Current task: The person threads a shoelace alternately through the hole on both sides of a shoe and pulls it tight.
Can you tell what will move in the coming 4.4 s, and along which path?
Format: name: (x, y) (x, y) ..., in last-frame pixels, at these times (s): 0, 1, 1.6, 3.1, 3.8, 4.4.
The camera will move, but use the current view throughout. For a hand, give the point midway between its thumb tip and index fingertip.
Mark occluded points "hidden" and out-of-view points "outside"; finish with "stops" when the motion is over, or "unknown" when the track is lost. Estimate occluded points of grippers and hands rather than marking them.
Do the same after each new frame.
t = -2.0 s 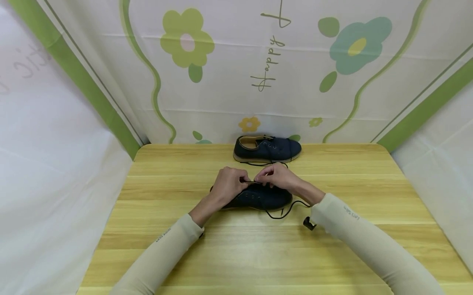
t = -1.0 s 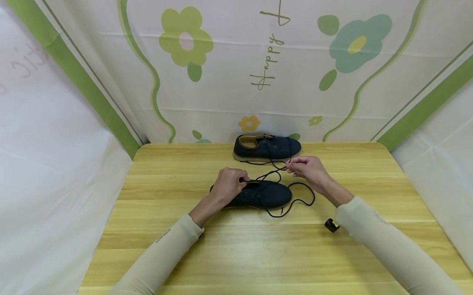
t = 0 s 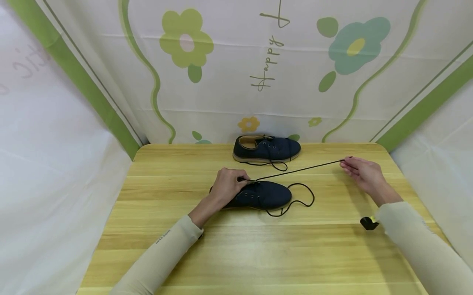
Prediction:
black shoelace: (285, 173) (293, 178) (297, 183) (294, 212) (301, 191) (301, 190)
left hand: (250, 182) (251, 183) (249, 183) (249, 196) stops
right hand: (348, 159) (374, 160) (351, 146) (268, 193) (258, 205) (255, 203)

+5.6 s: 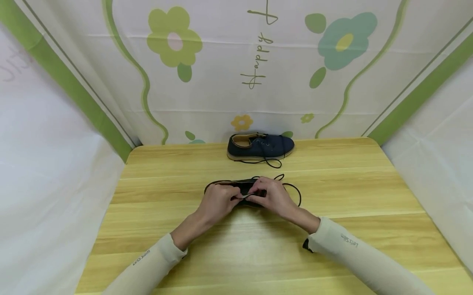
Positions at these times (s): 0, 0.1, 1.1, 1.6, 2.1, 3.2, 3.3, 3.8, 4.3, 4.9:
black shoelace: (295, 187) (295, 187) (295, 186) (259, 179) (270, 177) (284, 176) (284, 176) (287, 177) stops
right hand: (247, 199) (247, 199) (247, 195) (263, 174) (281, 167) (330, 154) (334, 153) (346, 154) (353, 154) (351, 153)

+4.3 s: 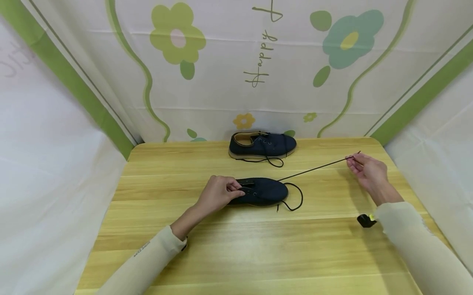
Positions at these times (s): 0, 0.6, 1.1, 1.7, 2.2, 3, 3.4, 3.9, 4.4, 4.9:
black shoelace: (290, 177) (290, 176) (290, 177) (292, 180) (291, 208) (271, 207) (263, 213) stops
left hand: (243, 194) (243, 194) (243, 193) (244, 192) (240, 181) stops
right hand: (356, 154) (354, 153) (351, 150) (312, 156) (264, 178) (227, 237) (223, 251) (228, 250) (275, 205) (289, 203)

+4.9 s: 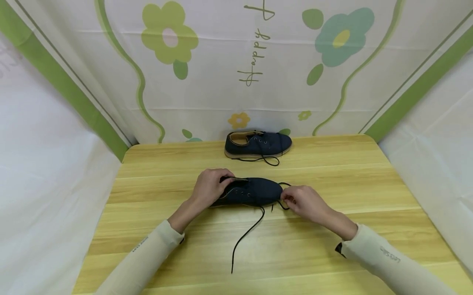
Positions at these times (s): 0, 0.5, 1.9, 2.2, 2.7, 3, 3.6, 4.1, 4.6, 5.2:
right hand: (285, 202) (276, 210) (284, 208) (287, 208) (288, 208) (291, 201) (276, 178) (255, 172) (244, 175) (241, 178)

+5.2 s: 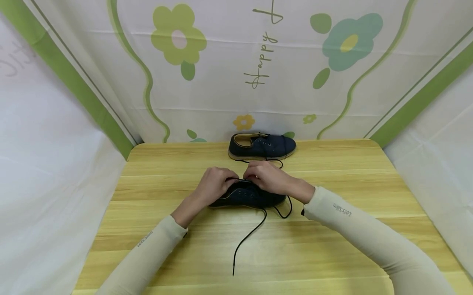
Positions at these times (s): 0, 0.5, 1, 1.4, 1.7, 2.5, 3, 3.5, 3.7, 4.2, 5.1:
black shoelace: (265, 213) (265, 213) (265, 213) (265, 213) (265, 213) (261, 194) (260, 182) stops
right hand: (245, 180) (245, 178) (243, 182) (241, 184) (241, 183) (267, 172) (288, 169) (310, 159) (319, 156) (338, 151) (350, 144)

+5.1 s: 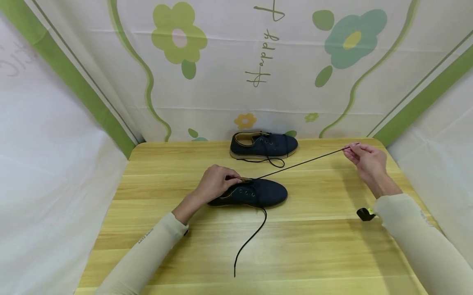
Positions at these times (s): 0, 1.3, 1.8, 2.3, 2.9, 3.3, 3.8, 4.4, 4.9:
black shoelace: (262, 178) (265, 210) (264, 211) (264, 211) (265, 211) (265, 211) (265, 211) (265, 217) (265, 220)
left hand: (242, 182) (237, 195) (236, 199) (237, 201) (238, 201) (238, 201) (237, 202) (236, 197) (236, 197)
right hand: (353, 144) (276, 162) (257, 179) (250, 183) (244, 190) (245, 192) (242, 194) (242, 194) (239, 197)

